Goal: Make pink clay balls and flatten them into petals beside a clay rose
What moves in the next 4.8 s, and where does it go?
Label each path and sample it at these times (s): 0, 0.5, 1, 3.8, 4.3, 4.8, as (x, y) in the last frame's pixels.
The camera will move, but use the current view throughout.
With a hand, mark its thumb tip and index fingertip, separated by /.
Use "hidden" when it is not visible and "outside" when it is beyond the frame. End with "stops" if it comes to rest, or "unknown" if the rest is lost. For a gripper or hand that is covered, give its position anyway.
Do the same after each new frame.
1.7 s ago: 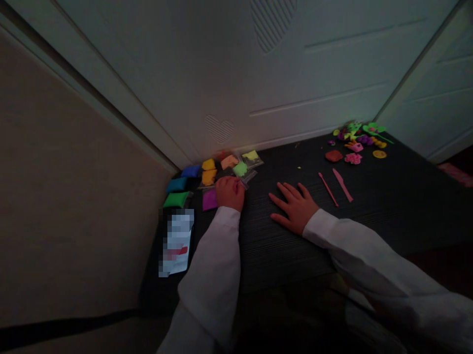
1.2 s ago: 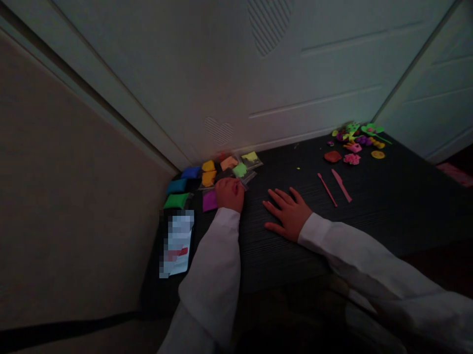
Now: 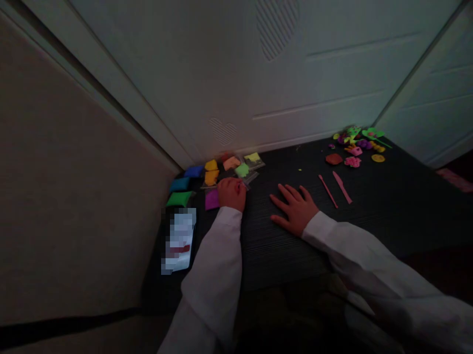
right hand: (274, 218)/(273, 197) (276, 214)/(276, 194) (273, 220)/(272, 197) (281, 199)/(284, 195) (278, 204)/(281, 188) (277, 209)/(278, 190)

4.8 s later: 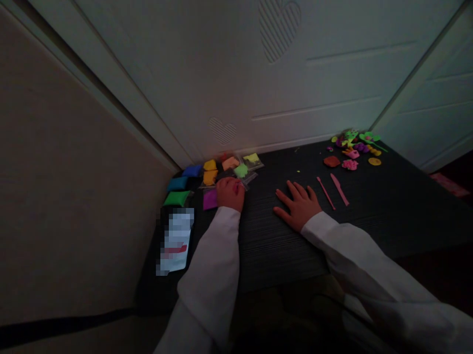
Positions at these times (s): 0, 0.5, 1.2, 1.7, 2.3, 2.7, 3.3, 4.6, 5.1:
right hand: (275, 210)/(277, 192) (273, 215)/(273, 196) (272, 215)/(272, 196) (275, 212)/(276, 192) (276, 212)/(276, 192) (277, 210)/(278, 191) (284, 200)/(287, 184) (279, 211)/(278, 190) (277, 215)/(274, 194)

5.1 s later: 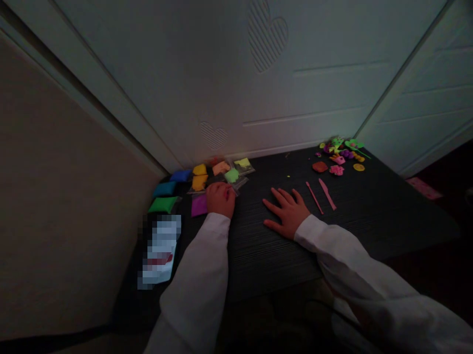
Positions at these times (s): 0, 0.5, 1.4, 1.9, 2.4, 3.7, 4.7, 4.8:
pink clay strip: hidden hidden hidden (269, 196) (264, 197) (265, 203) (264, 204) (265, 208)
right hand: (268, 220)/(266, 199) (270, 216)/(269, 197) (271, 219)/(266, 199) (272, 214)/(267, 195) (270, 213)/(267, 193) (268, 218)/(261, 200) (266, 204)/(265, 197) (268, 208)/(267, 200)

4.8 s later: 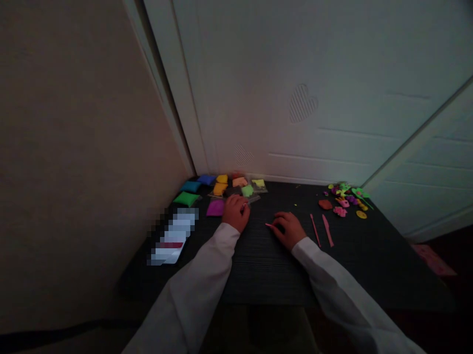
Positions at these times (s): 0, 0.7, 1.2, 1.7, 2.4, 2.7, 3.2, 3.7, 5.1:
pink plastic clay knife: (327, 230) (327, 230) (327, 230) (327, 230) (327, 230) (327, 230) (327, 226) (327, 223) (276, 223)
left hand: (250, 204)/(248, 197) (250, 203)/(248, 196) (245, 199)/(242, 193) (247, 200)/(245, 195) (247, 201)/(245, 196) (247, 201)/(245, 196) (263, 218)/(262, 210) (269, 226)/(267, 222) (267, 223)/(267, 222)

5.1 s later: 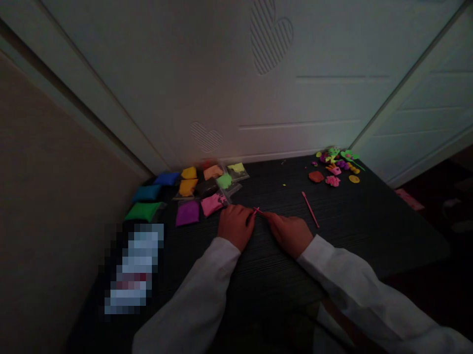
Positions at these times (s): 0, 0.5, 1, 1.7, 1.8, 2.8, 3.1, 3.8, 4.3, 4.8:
right hand: (272, 224)/(263, 212) (267, 226)/(266, 216) (271, 226)/(272, 217) (276, 219)/(271, 213) (274, 221)/(269, 214) (270, 225)/(266, 216) (269, 225)/(268, 216) stops

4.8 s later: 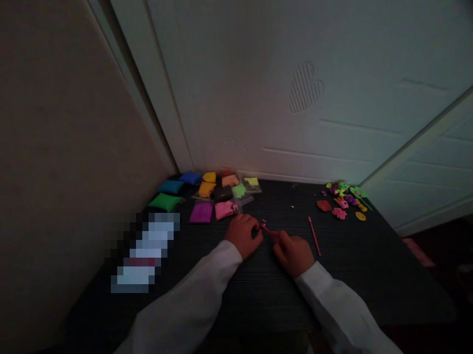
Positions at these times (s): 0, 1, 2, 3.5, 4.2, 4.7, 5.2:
pink plastic clay knife: (270, 232) (270, 233) (273, 232) (268, 236) (265, 236) (271, 234) (267, 242)
left hand: (263, 230)/(258, 227) (261, 217)/(259, 211) (256, 221)/(254, 217) (257, 224)/(253, 221) (255, 225)/(252, 221) (254, 235)/(252, 228) (256, 234)/(253, 227)

